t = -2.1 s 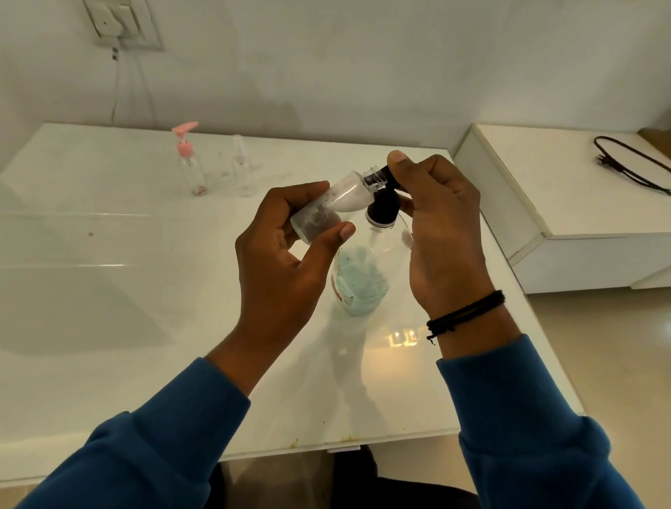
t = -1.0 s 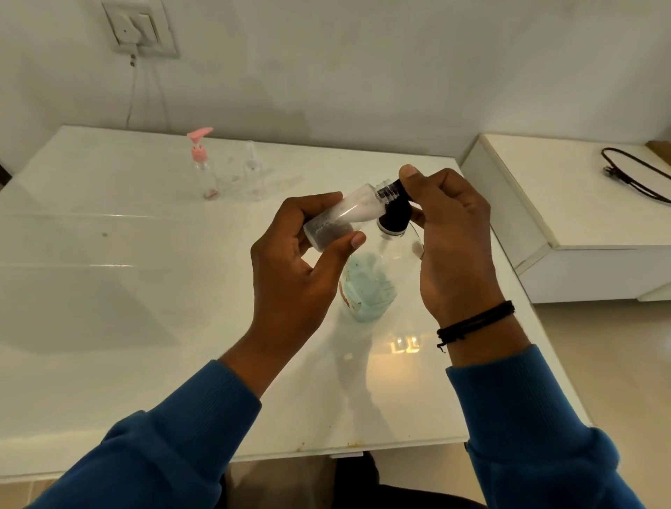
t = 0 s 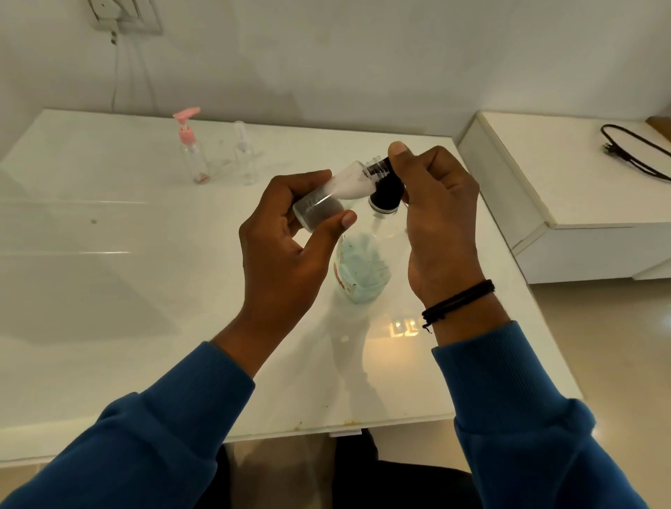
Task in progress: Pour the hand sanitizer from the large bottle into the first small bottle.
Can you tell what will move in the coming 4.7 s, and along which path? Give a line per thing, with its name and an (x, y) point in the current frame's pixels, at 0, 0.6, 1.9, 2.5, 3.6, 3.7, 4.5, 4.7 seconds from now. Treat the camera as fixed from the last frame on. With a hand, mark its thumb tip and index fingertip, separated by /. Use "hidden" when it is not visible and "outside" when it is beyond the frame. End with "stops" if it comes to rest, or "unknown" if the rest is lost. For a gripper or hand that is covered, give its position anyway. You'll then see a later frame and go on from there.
small clear plastic bottle: (335, 194) (338, 197) (337, 192) (337, 195) (339, 199) (335, 200) (195, 149) (161, 144)
left hand: (348, 210)/(320, 173) (350, 212)/(323, 176) (347, 209)/(320, 171) (347, 211)/(320, 176) (347, 215)/(328, 179) (344, 217)/(324, 181) (222, 167)/(179, 148) (190, 160)/(142, 141)
right hand: (397, 147)/(403, 178) (400, 145)/(407, 179) (410, 137)/(407, 168) (401, 145)/(405, 173) (410, 135)/(402, 163) (410, 135)/(402, 164) (430, 94)/(432, 100) (285, 169)/(282, 185)

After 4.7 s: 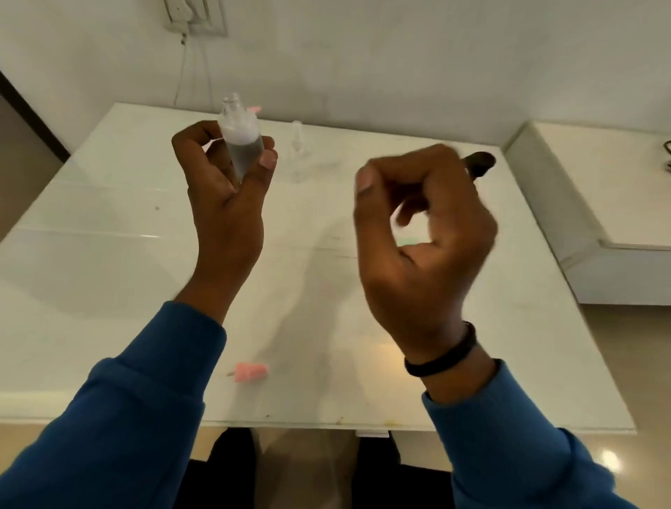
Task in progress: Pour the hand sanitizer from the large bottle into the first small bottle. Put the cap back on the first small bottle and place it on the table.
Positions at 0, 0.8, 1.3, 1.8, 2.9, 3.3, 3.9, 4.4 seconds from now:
small clear plastic bottle: (242, 140) (246, 150) (247, 108) hidden hidden hidden hidden hidden
pink spray cap with tube: (250, 372) (253, 369) (310, 251) hidden hidden hidden hidden hidden
left hand: (266, 156)/(226, 137) (270, 167)/(230, 152) (279, 123)/(228, 107) unknown
right hand: (379, 170)/(373, 185) (245, 376)/(243, 355) (298, 248)/(321, 257) unknown

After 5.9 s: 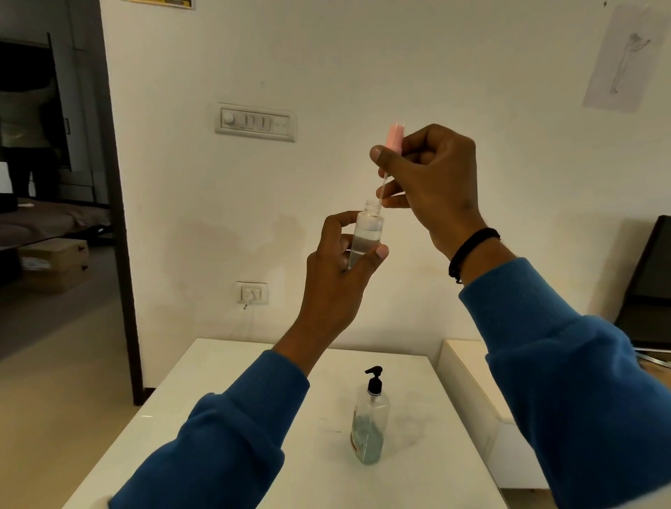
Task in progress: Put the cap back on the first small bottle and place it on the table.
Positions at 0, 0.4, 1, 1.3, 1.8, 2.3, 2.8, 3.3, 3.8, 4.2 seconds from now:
small clear plastic bottle: (366, 235) (364, 235) (364, 239) (364, 236) (361, 238) (363, 239) (364, 243) (363, 248) (361, 251) (361, 255)
pink spray cap with tube: (393, 142) (378, 172) (373, 191) (371, 191) (370, 192) (371, 196) (373, 200) (371, 208) (368, 211) (367, 216)
left hand: (382, 242)/(357, 217) (379, 240)/(354, 217) (380, 242)/(356, 223) (380, 238)/(356, 220) (379, 241)/(353, 221) (380, 243)/(355, 223) (381, 247)/(356, 227) (380, 253)/(353, 232) (380, 256)/(351, 236) (378, 261)/(350, 239)
right hand: (377, 147)/(394, 152) (365, 175)/(374, 178) (360, 195)/(373, 186) (359, 195)/(368, 163) (357, 195)/(366, 169) (371, 195)/(374, 174) (371, 202)/(377, 183) (373, 210)/(373, 190) (366, 214)/(370, 193) (365, 215)/(372, 200)

